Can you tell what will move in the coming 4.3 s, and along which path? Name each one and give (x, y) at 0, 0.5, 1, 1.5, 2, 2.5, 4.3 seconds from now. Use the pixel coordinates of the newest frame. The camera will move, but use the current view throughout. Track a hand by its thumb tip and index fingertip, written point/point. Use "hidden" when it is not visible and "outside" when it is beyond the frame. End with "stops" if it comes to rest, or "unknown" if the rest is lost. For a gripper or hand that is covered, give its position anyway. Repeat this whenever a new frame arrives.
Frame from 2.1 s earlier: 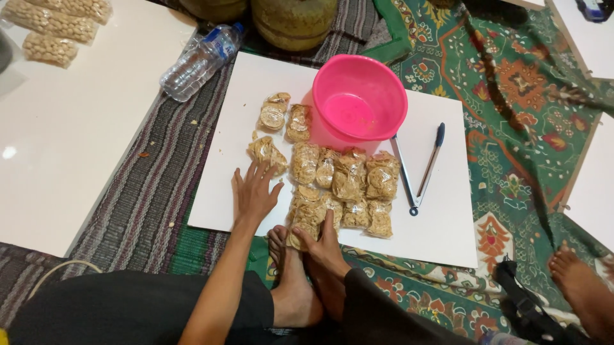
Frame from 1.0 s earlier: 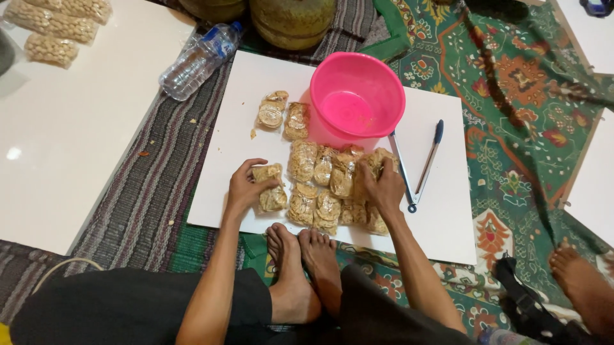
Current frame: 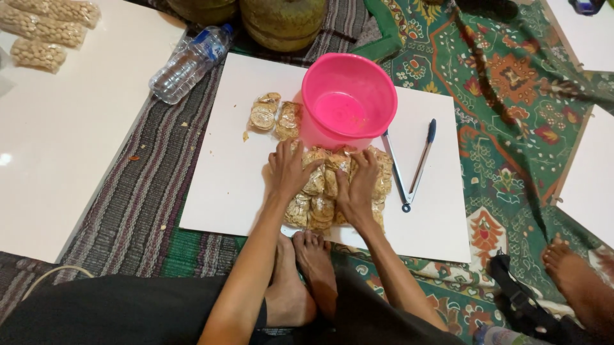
clear water bottle with blue label: (190, 65) (190, 65) (190, 65) (190, 65) (185, 93) (143, 252) hidden
left hand: (321, 162)/(302, 144) (250, 158)/(238, 148) (223, 142)/(219, 138) (182, 98)/(154, 59) (190, 132)/(168, 127) (275, 215)/(259, 226) (268, 235)/(255, 234)
right hand: (339, 169)/(350, 154) (292, 225)/(295, 209) (317, 247)/(318, 246) (404, 269)/(403, 271) (298, 259)/(301, 255) (301, 247)/(302, 244) (382, 239)/(390, 228)

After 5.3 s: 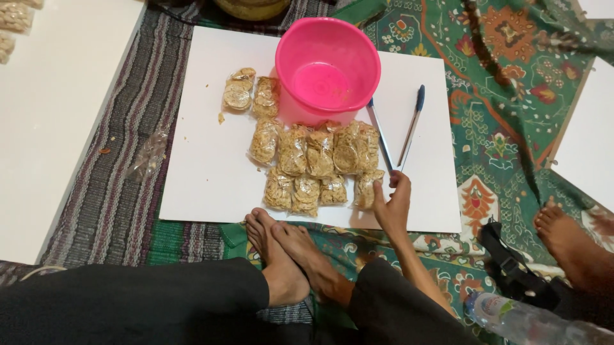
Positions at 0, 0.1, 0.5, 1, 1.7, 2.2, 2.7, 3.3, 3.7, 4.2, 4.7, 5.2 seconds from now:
clear packet of round chips: (238, 91) (238, 91) (238, 91) (238, 91) (238, 91) (238, 91) (238, 91) (228, 149) (227, 162) (304, 186) (318, 158) (312, 155)
left hand: (265, 218)/(242, 217) (268, 221)/(242, 218) (273, 215)/(246, 204) (215, 116)/(188, 86) (233, 221)/(215, 203) (275, 198)/(269, 190) (248, 118)/(244, 95) (236, 135)/(217, 112) (235, 152)/(228, 134) (316, 175)/(318, 147) (316, 147)/(306, 139) (301, 137)/(293, 133)
right hand: (376, 183)/(392, 172) (365, 184)/(380, 170) (362, 187)/(372, 173) (391, 180)/(404, 166) (390, 199)/(399, 189) (379, 196)/(385, 187) (378, 214)/(383, 206) (377, 212)/(381, 204) (360, 204)/(364, 195) (309, 201)/(329, 167) (318, 173)/(331, 158) (305, 167)/(321, 149)

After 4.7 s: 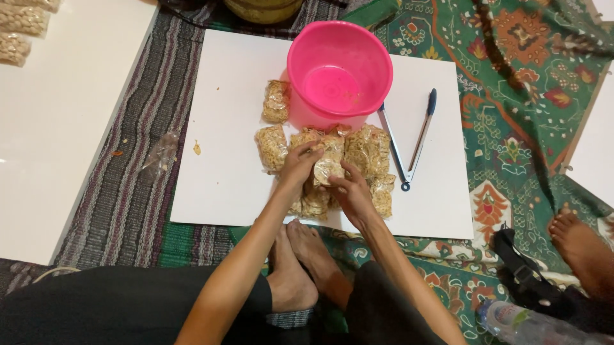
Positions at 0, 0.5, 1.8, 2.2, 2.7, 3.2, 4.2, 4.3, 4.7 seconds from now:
clear packet of round chips: (328, 161) (321, 157) (309, 153) stops
clear packet of chips: (272, 149) (272, 149) (260, 143) (256, 163) (260, 140) (312, 162) (289, 168) (288, 165) (290, 172)
left hand: (326, 150)/(315, 142) (311, 140)/(302, 136) (270, 161)/(270, 139) (268, 179)/(253, 143) (282, 161)/(254, 128) (332, 183)/(304, 136) (304, 150)/(301, 149) (306, 150)/(304, 154) (299, 150)/(302, 152)
right hand: (328, 176)/(340, 161) (315, 170)/(330, 152) (364, 160)/(369, 152) (365, 165)/(368, 159) (345, 158)/(348, 148) (322, 154)/(323, 142) (289, 186)/(308, 144) (280, 197)/(305, 143) (300, 188)/(307, 160)

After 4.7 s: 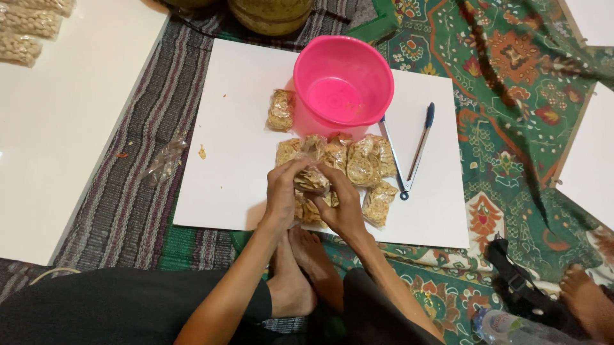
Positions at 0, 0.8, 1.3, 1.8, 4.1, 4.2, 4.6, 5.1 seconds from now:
clear packet of chips: (311, 176) (368, 176) (334, 206) (314, 202) (309, 201) stops
left hand: (309, 156)/(312, 159) (293, 168)/(293, 162) (295, 219)/(283, 171) (285, 186)/(278, 174) (257, 260)/(249, 242) (245, 240)/(243, 243) (242, 265)/(251, 236) (247, 266)/(250, 237)
right hand: (307, 193)/(316, 166) (369, 178)/(379, 171) (345, 196)/(353, 194) (321, 196)/(330, 193) (281, 236)/(284, 235) (275, 236)/(279, 236) (284, 240)/(287, 249) (289, 229)/(283, 242)

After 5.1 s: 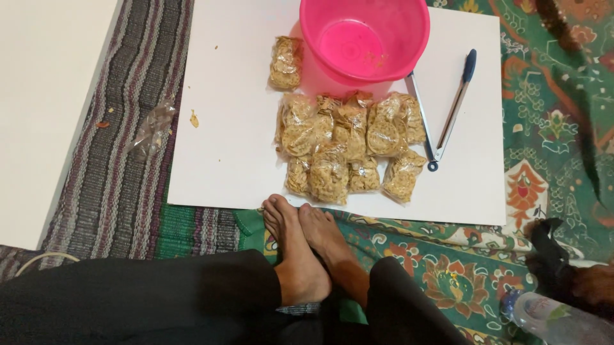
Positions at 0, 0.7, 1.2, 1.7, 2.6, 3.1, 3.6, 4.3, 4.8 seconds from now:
left hand: (257, 249)/(258, 215) (277, 242)/(268, 212) (270, 244)/(262, 214) (270, 214)/(256, 213) (223, 344)/(227, 327) (236, 292)/(242, 261) (252, 252)/(254, 215) (260, 247)/(258, 216) (261, 246)/(258, 217)
right hand: (303, 205)/(296, 218) (299, 212)/(284, 205) (298, 210)/(298, 226) (291, 221)/(296, 224) (306, 202)/(301, 213) (293, 209)/(298, 215) (294, 220)/(300, 224) (292, 221)/(299, 226) (291, 225)/(296, 226)

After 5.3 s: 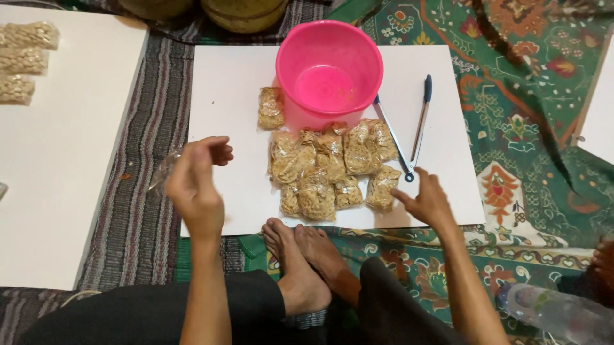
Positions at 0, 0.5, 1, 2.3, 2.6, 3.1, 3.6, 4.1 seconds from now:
clear packet of chips: (284, 148) (284, 148) (284, 148) hidden hidden (274, 158) (261, 153) (242, 177)
clear packet of round chips: (293, 164) (293, 164) (293, 164) (268, 178) (306, 187) (329, 197) (331, 198) (321, 191)
clear packet of darker chips: (272, 108) (272, 108) (261, 123) (256, 146) stops
empty clear plastic wrapper: (167, 169) (104, 147) stops
left hand: (194, 153)/(221, 144) (268, 127)/(262, 110) (250, 126)/(261, 111) (264, 169)/(261, 144) (303, 179)/(299, 156) (270, 150)/(265, 131) (251, 130)/(244, 125) (244, 143)/(248, 142)
right hand: (389, 194)/(414, 170) (375, 191)/(396, 174) (380, 186)/(400, 173) (304, 201)/(300, 172) (299, 191)/(311, 144) (329, 195)/(338, 175) (333, 191)/(341, 186) (314, 187)/(332, 188)

